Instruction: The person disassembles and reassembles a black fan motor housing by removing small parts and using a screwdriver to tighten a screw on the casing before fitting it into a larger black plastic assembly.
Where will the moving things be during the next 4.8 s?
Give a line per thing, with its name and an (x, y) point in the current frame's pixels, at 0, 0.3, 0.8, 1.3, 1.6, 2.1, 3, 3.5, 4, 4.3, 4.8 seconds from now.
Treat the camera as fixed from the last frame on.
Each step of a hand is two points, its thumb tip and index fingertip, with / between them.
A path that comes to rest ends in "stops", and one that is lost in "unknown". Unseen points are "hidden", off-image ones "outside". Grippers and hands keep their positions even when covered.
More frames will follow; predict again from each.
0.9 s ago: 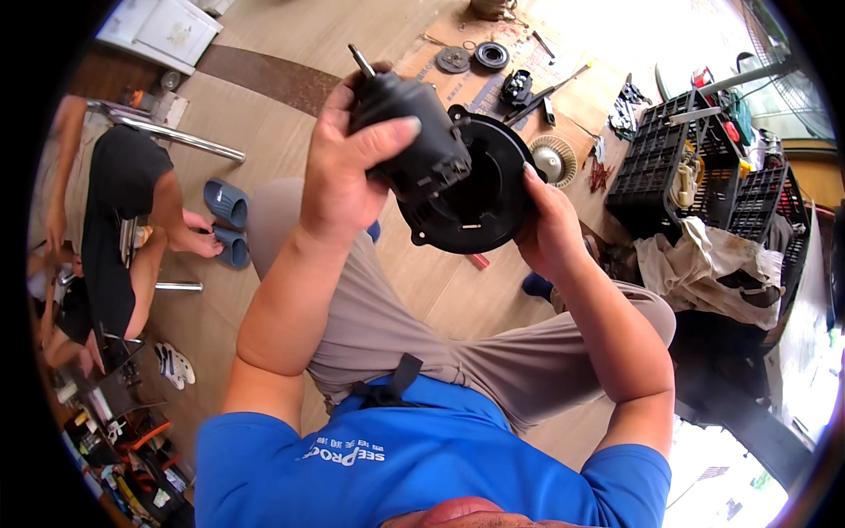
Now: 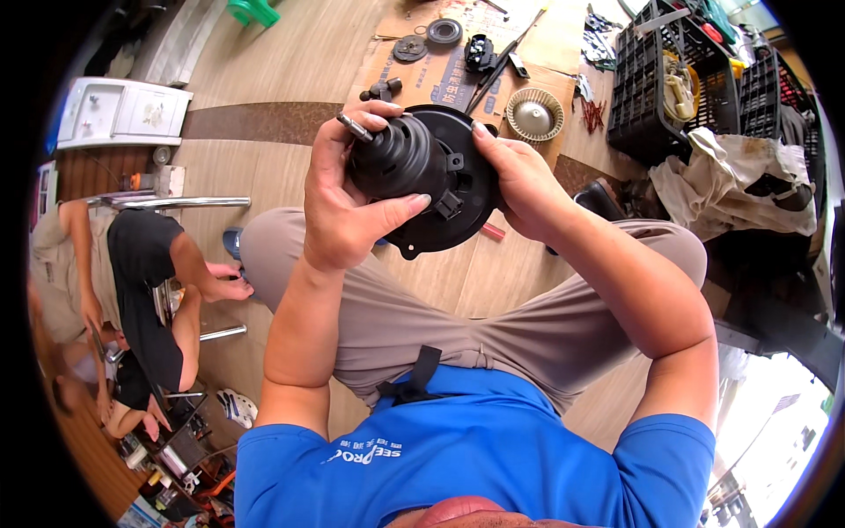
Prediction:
black cylindrical fan motor with metal shaft: (399, 161) (412, 167) (418, 170) (428, 183) (432, 183) (427, 177) (444, 170) (438, 179) (430, 138) (418, 150) (459, 190)
round black plastic flanged motor housing: (433, 180) (432, 183) (433, 182) (432, 188) (432, 189) (444, 183) (462, 156) (450, 163) (394, 125) (418, 147) (448, 192)
left hand: (420, 203)/(378, 117) (425, 214)/(389, 135) (432, 217)/(399, 148) (434, 225)/(416, 166) (436, 225)/(422, 168) (432, 217)/(411, 138) (408, 147)/(426, 131) (406, 153)/(422, 137) (340, 117)/(365, 100) (385, 152)/(404, 139) (433, 181)/(437, 177)
right hand: (478, 124)/(449, 154) (478, 125)/(448, 155) (480, 126)/(450, 157) (479, 127)/(446, 157) (481, 124)/(445, 155) (498, 125)/(464, 152) (523, 117)/(484, 128) (513, 121)/(473, 135) (536, 46)/(506, 56) (567, 19)/(530, 36) (575, 29)/(533, 56)

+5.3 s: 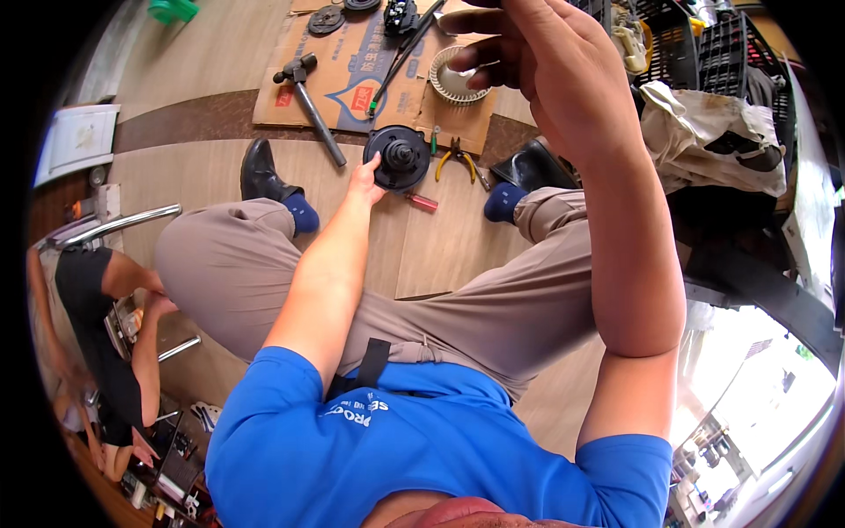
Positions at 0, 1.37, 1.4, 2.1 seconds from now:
black cylindrical fan motor with metal shaft: (400, 154) (393, 171) (393, 171) hidden
right hand: outside/(462, 8) (473, 7)/(469, 12) (466, 16)/(466, 21) (346, 142)/(350, 138)

